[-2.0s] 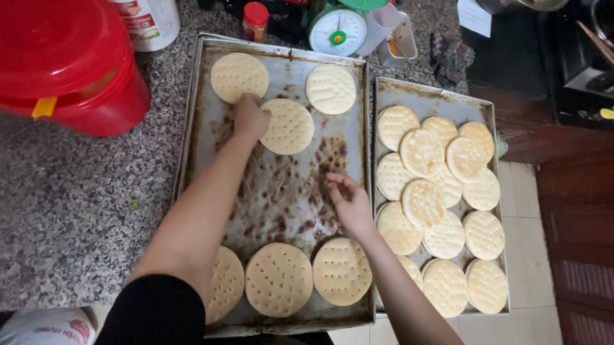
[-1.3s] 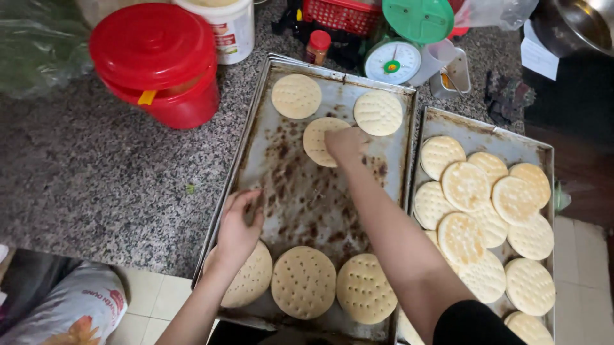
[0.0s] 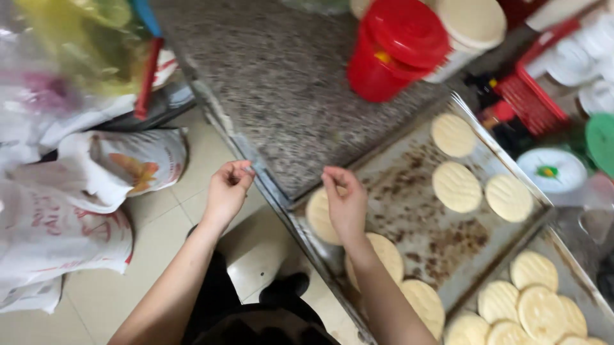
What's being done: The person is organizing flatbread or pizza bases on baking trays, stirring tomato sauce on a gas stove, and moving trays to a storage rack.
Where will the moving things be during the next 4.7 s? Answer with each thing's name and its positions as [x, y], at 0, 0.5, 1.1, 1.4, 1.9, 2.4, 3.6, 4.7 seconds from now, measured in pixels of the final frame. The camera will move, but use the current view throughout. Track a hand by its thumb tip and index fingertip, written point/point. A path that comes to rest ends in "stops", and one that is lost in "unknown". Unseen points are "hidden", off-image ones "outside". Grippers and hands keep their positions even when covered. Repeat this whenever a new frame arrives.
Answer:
round docked pizza base: [457, 187] [457, 187] [457, 187] [457, 187] [457, 187] [457, 187] [457, 187] [440, 195]
white plastic dough scraper: hidden hidden hidden hidden [163, 115] [162, 117] [238, 237] [451, 216]
beige plastic utensil basket: hidden [152, 79] [157, 77] [154, 91] [160, 110] [174, 142] stops
left hand: [251, 174]/[249, 166] [51, 180]/[61, 175] [5, 193]/[12, 191] outside/[5, 177] [6, 152]/[17, 152] [24, 175]/[34, 173] [247, 229]/[262, 225] [429, 186]/[438, 166]
right hand: [328, 175]/[330, 169] [165, 165]/[164, 157] [191, 114]/[196, 98] [185, 139]/[186, 133] [162, 175]/[162, 168] [160, 151]/[177, 146] [226, 267]/[243, 254] [443, 220]/[449, 223]

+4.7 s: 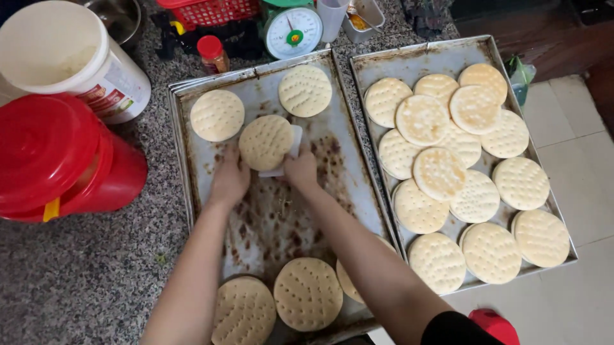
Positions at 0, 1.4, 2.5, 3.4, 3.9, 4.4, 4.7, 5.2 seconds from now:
round docked pizza base: [266, 143] [238, 212] [241, 235] hidden hidden hidden hidden hidden
round docked pizza base: [217, 115] [217, 115] [214, 112] [236, 229] [236, 224] [236, 222] [238, 220] [234, 228]
pale round docked pizza base: [305, 91] [305, 91] [305, 91] [305, 91] [305, 91] [305, 91] [308, 82] [289, 86]
white plastic dough scraper: [282, 153] [295, 150] [220, 108] [307, 171] [317, 179] [334, 135] [324, 98] [305, 97]
left hand: [244, 160]/[229, 139] [265, 229]/[241, 191] [222, 111]/[196, 111] [261, 242]/[242, 206] [266, 247]/[249, 191] [263, 245]/[245, 193] [265, 244]/[247, 190] [256, 195]/[238, 177]
right hand: [289, 155]/[295, 147] [311, 156]/[309, 147] [238, 126]/[237, 120] [328, 176]/[324, 167] [334, 182]/[331, 175] [344, 143]/[343, 132] [328, 106]/[329, 93] [315, 105]/[310, 91]

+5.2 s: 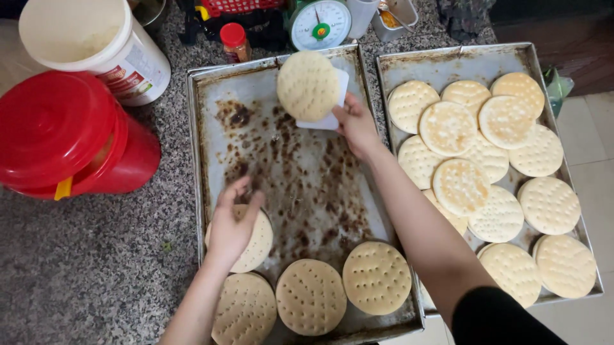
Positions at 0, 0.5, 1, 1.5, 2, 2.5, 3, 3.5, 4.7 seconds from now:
pale round docked pizza base: [308, 86] [331, 228] [311, 216] [304, 207] [304, 207] [304, 207] [304, 207] hidden hidden
white plastic dough scraper: [324, 102] [354, 166] [384, 171] [330, 246] [130, 305] [137, 330] hidden hidden hidden
left hand: [264, 202]/[247, 180] [318, 210]/[302, 176] [334, 225]/[318, 186] [267, 239]/[254, 220] [128, 306]/[132, 302] [263, 315]/[264, 289] outside outside outside
right hand: [334, 108]/[330, 92] [378, 170]/[370, 162] [397, 183]/[396, 169] [358, 224]/[353, 205] [247, 305]/[245, 284] outside outside outside outside

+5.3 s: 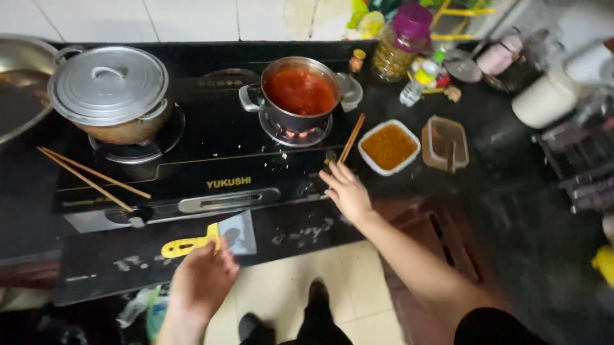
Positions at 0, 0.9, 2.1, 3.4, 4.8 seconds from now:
pair of wooden chopsticks: [351, 140] [318, 98] [324, 97] [300, 80] [317, 91]
left hand: [207, 248]/[210, 243] [201, 264]/[202, 260] [198, 267]/[201, 263] [198, 265]/[197, 261] [203, 276]/[203, 272]
right hand: [332, 192]/[324, 175] [332, 86]/[323, 83] [330, 74]/[318, 78] [311, 73]/[298, 79] [312, 70]/[299, 75]

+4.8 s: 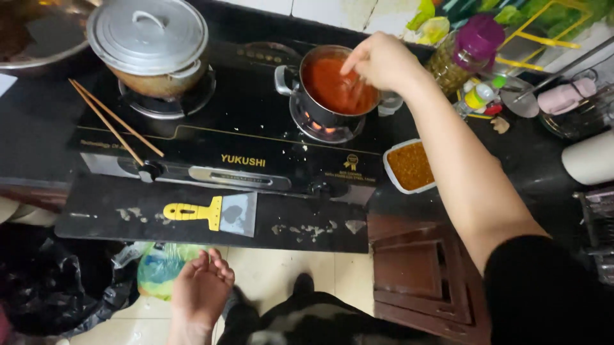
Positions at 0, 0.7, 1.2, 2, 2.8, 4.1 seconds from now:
pair of wooden chopsticks: [358, 86] [345, 71] [346, 75] [338, 71] [342, 72] [348, 79]
left hand: [202, 257]/[203, 253] [208, 252]/[209, 249] [210, 251]/[210, 247] [226, 247]/[227, 244] [227, 248]/[228, 245] [235, 246]/[236, 244]
right hand: [355, 63]/[340, 66] [358, 64]/[344, 67] [360, 63]/[346, 65] [350, 66]/[334, 67] [341, 64]/[327, 67] [344, 70]/[329, 71]

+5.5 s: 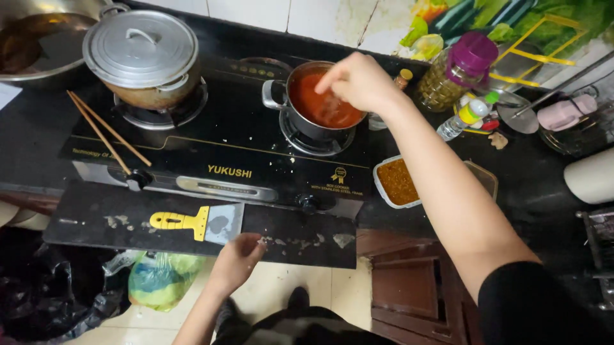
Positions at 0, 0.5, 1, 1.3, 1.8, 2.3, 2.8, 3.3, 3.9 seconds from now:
pair of wooden chopsticks: [335, 98] [338, 102] [331, 109] [333, 116] [342, 110] [345, 93] [373, 99] [363, 124] [352, 134]
left hand: [265, 244]/[259, 236] [255, 259]/[252, 251] [266, 268]/[262, 259] [247, 267]/[244, 258] [229, 245]/[227, 236] [228, 250]/[225, 240] [226, 255]/[223, 246] [232, 259]/[229, 250] [244, 256]/[243, 247]
right hand: [337, 80]/[321, 81] [340, 86]/[323, 88] [332, 92]/[318, 96] [333, 97]/[319, 99] [346, 90]/[331, 93] [353, 73]/[341, 77] [390, 95]/[380, 91] [373, 149]/[368, 144] [358, 172]/[353, 168]

